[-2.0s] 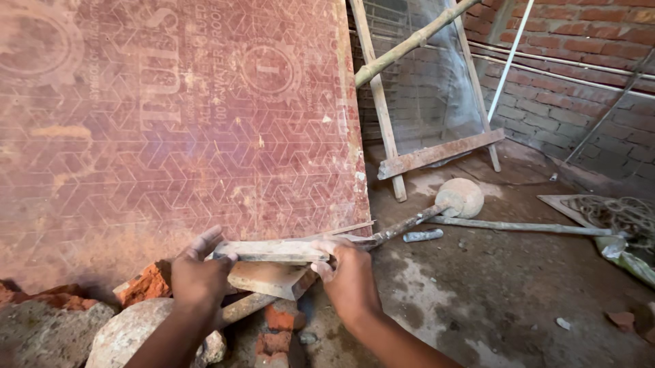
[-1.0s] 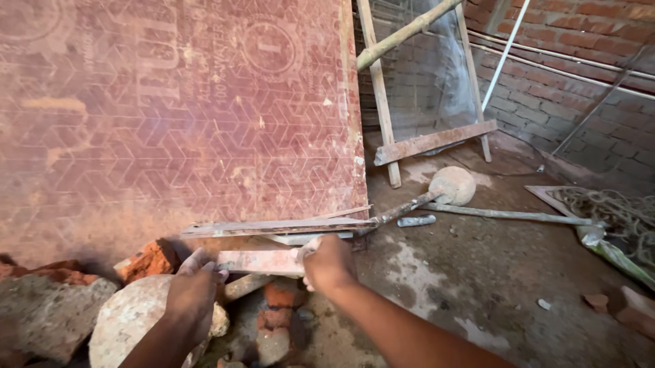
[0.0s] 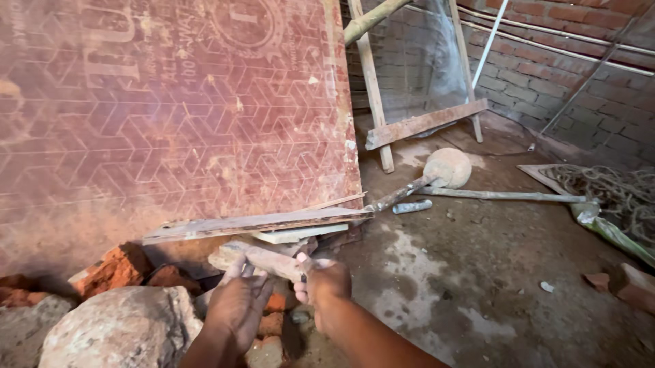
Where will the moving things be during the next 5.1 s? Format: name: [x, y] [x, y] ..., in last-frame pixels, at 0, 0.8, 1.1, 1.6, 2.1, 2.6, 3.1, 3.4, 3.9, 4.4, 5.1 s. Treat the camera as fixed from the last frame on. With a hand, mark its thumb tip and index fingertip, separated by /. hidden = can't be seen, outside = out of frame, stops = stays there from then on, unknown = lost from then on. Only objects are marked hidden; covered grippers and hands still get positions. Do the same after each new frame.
short wooden block: [264, 260] [267, 257] [274, 254] [245, 261] [237, 268] [239, 266] [215, 263] stops
left hand: [258, 280]/[246, 259] [250, 255]/[246, 239] [268, 260]/[265, 230] [235, 265]/[238, 216] [231, 241]/[226, 182] [230, 236]/[211, 187] [170, 250]/[144, 173] [158, 248]/[126, 151] [251, 215]/[223, 107] [303, 212]/[260, 10] [199, 237]/outside
right hand: [304, 258]/[302, 267] [304, 268]/[304, 254] [305, 269]/[303, 255] [262, 281]/[249, 256] [266, 266]/[263, 242] [277, 265]/[284, 228] [265, 239]/[259, 188] [217, 238]/[212, 172] [279, 202]/[290, 81] [244, 158]/[319, 22] [186, 185]/[255, 15]

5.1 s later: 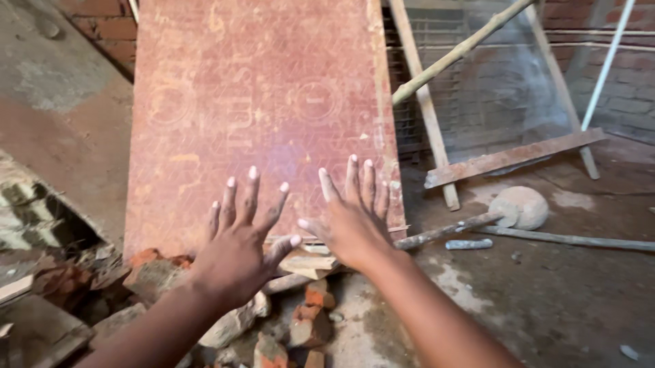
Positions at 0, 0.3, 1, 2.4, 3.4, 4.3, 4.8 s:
long narrow wooden plank: [13, 290] [13, 290] [13, 290] [13, 290] outside outside outside
left hand: [298, 239]/[286, 181] [267, 246]/[262, 190] [216, 223]/[184, 166] outside outside outside outside
right hand: [300, 226]/[322, 168] [303, 243]/[310, 179] [243, 278]/[225, 209] outside outside outside outside

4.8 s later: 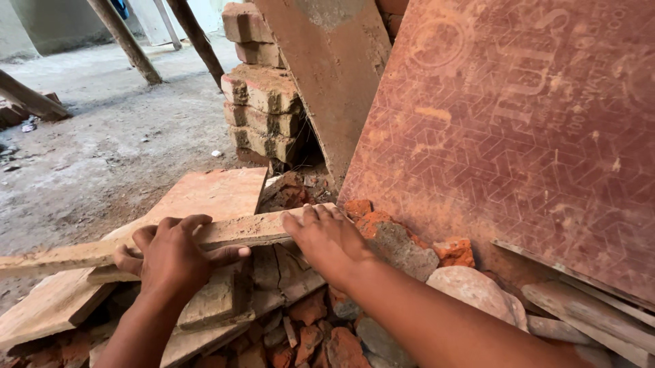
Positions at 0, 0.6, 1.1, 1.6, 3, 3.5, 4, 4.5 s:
long narrow wooden plank: [154, 243] [242, 223] [344, 225] [459, 250] outside outside outside outside
left hand: [248, 254]/[206, 225] [287, 239]/[260, 201] [375, 250]/[350, 203] [453, 275]/[413, 214] [638, 292]/outside outside outside outside
right hand: [319, 239]/[291, 211] [375, 242]/[352, 210] [475, 266]/[443, 222] [565, 290]/[533, 244] outside outside outside outside

